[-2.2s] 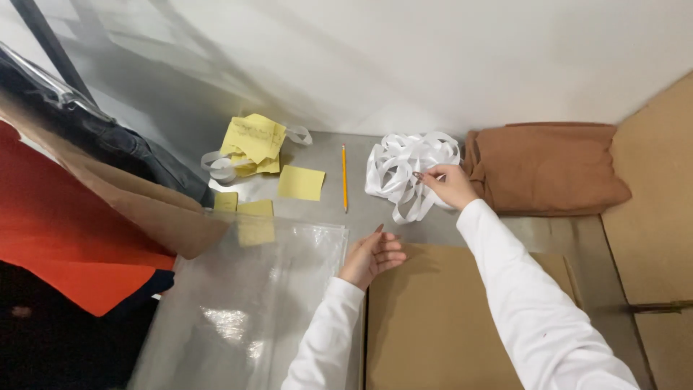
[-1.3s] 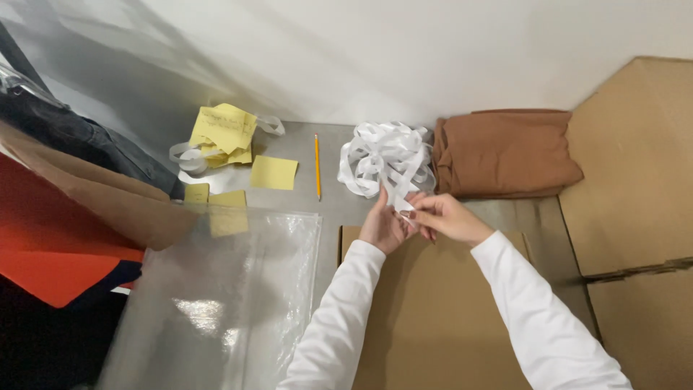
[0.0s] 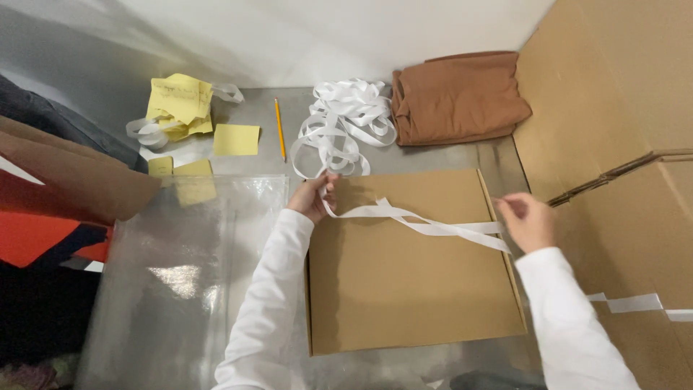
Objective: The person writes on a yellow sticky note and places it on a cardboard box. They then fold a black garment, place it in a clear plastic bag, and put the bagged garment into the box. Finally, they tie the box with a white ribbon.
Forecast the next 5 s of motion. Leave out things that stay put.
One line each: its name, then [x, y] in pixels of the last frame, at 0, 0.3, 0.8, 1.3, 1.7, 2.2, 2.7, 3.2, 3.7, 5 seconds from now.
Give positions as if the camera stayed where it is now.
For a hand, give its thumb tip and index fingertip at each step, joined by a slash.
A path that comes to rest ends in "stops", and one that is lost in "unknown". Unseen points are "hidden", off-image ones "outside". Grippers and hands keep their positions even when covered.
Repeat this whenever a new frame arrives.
long white ribbon: [344, 195] [329, 201] [346, 190] [345, 195] [352, 198] [362, 208] [375, 217] [380, 220] [434, 213] [397, 241]
left hand: [326, 173]/[336, 174] [333, 197]/[342, 185] [352, 185]/[363, 176] [303, 170]/[315, 168] [282, 165]/[297, 155] [284, 177]/[299, 170] [260, 177]/[270, 168] [274, 185]/[283, 178] [234, 197]/[232, 183] [399, 235]/[394, 209]
right hand: [498, 204]/[503, 204] [380, 210]/[393, 202] [379, 194]/[378, 189] [437, 237]/[437, 238] [486, 217]/[489, 216] [415, 239]/[417, 243] [478, 212]/[487, 213] [404, 245]/[406, 246] [497, 217]/[504, 213] [370, 191]/[368, 184]

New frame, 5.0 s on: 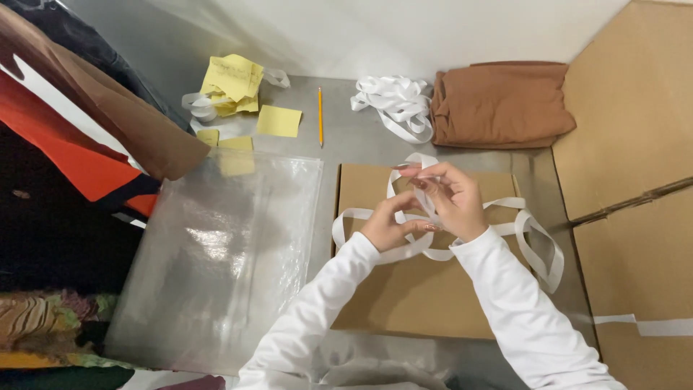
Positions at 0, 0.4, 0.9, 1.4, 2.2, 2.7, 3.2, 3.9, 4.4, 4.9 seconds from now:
long white ribbon: [433, 233] [440, 214] [438, 222] [454, 221] [416, 231] [351, 219] [279, 216] [268, 215] [273, 216] [277, 215]
left hand: [433, 229]/[432, 203] [412, 232]/[410, 229] [432, 181]/[446, 191] [330, 152]/[341, 166] [395, 201]/[394, 196] [230, 201]/[221, 201] [342, 190]/[348, 184] [339, 184]/[331, 164] [415, 204]/[409, 204] [380, 183]/[382, 192]
right hand: [414, 179]/[413, 174] [450, 158]/[448, 157] [430, 156]/[435, 116] [383, 228]/[385, 242] [392, 195]/[400, 211] [449, 210]/[458, 223] [414, 201]/[416, 216] [444, 189]/[447, 205] [414, 219]/[435, 229] [439, 250]/[441, 252]

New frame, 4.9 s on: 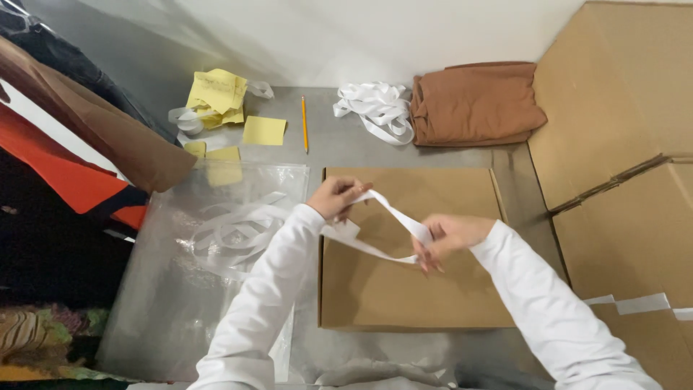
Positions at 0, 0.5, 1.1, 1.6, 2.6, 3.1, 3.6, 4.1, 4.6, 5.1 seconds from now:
long white ribbon: [265, 225] [383, 195] [393, 213] [399, 227] [400, 227] [401, 227] [403, 228] [402, 228] [414, 202] [424, 162]
flat brown cardboard box: [416, 243] [416, 243] [416, 243] [416, 243] [416, 243] [416, 243] [416, 243] [403, 228] [416, 195] [442, 113]
left hand: [364, 189]/[367, 197] [335, 173]/[326, 189] [378, 204]/[372, 213] [380, 215]/[377, 222] [295, 235]/[292, 231] [299, 232]/[290, 231] [299, 226]/[291, 227] [312, 223]/[303, 229] [309, 192]/[305, 199] [316, 122]/[315, 129]
right hand: [424, 250]/[426, 252] [522, 203]/[536, 181] [429, 225]/[416, 219] [477, 200]/[471, 185] [499, 221]/[500, 225] [503, 218]/[501, 218] [505, 223]/[504, 221] [488, 227]/[489, 231] [522, 196]/[517, 199] [541, 149]/[548, 140]

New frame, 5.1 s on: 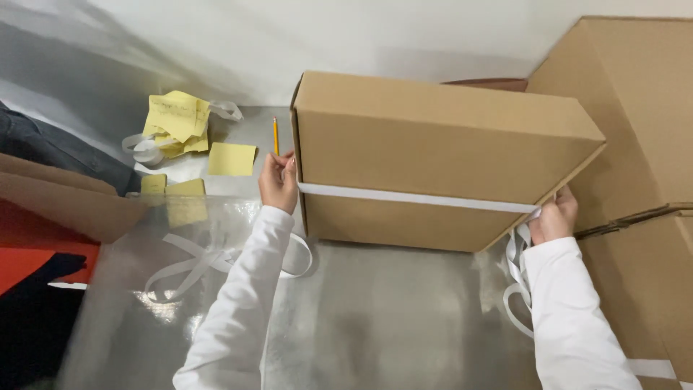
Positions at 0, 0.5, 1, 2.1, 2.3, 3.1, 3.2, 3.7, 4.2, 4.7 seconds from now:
long white ribbon: [412, 198] [246, 261] [267, 270] [279, 277] [270, 279] [252, 290] [255, 292] [282, 291] [332, 277] [370, 290]
flat brown cardboard box: [428, 168] [459, 244] [433, 319] [423, 335] stops
left hand: [290, 160]/[289, 167] [297, 241]/[296, 247] [292, 319]/[289, 330] [276, 350]/[279, 322] [270, 363]/[255, 370] [276, 326]/[284, 334] [275, 326]/[280, 333] [299, 324]/[302, 318] [348, 304]/[363, 295] [401, 333]/[396, 299]
right hand: [539, 184]/[546, 175] [548, 236]/[559, 221] [544, 309]/[549, 296] [578, 359]/[571, 341] [554, 362]/[551, 364] [540, 323]/[529, 320] [543, 321]/[530, 321] [530, 323]/[525, 324] [487, 315]/[485, 315] [442, 297]/[439, 294]

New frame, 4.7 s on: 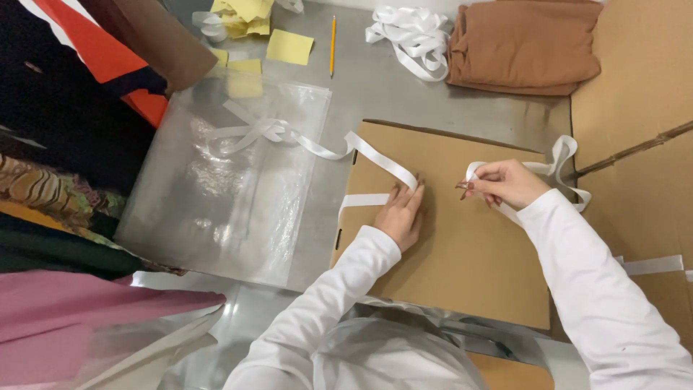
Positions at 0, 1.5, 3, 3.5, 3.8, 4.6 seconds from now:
long white ribbon: [401, 175] [400, 167] [426, 189] [447, 203] [449, 216] [448, 211]
left hand: [423, 215]/[425, 183] [451, 178]/[446, 187] [441, 188]/[448, 182] [416, 162]/[411, 170] [392, 162]/[387, 167] [427, 120]/[425, 122]
right hand: [469, 186]/[466, 185] [431, 160]/[437, 169] [463, 174]/[464, 174] [499, 224]/[494, 225] [479, 256]/[475, 256] [454, 307]/[452, 309]

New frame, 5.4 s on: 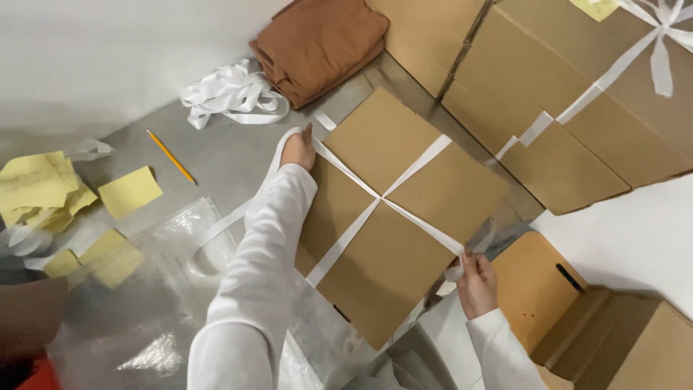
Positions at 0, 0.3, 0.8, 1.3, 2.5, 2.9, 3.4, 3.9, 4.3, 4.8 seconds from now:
long white ribbon: [381, 198] [357, 156] [292, 81] [302, 108] [377, 211] [377, 225] [375, 228] [376, 226] [376, 222] [366, 213]
flat brown cardboard box: [388, 211] [361, 148] [284, 50] [284, 54] [371, 236] [370, 248] stops
left hand: [308, 125]/[307, 138] [241, 116]/[237, 129] [167, 120]/[168, 126] [175, 150]/[180, 154] [266, 286]/[266, 281] [279, 295]/[277, 290] [295, 249]/[283, 230] [344, 237]/[353, 226] [363, 210]/[361, 195] [384, 197]/[374, 192]
right hand: [466, 250]/[465, 260] [458, 156]/[457, 163] [376, 12]/[378, 20] [376, 31]/[377, 31] [449, 186]/[445, 185] [447, 193]/[449, 191] [449, 165]/[451, 165] [443, 132]/[443, 132] [414, 136]/[412, 134] [378, 180]/[352, 171]

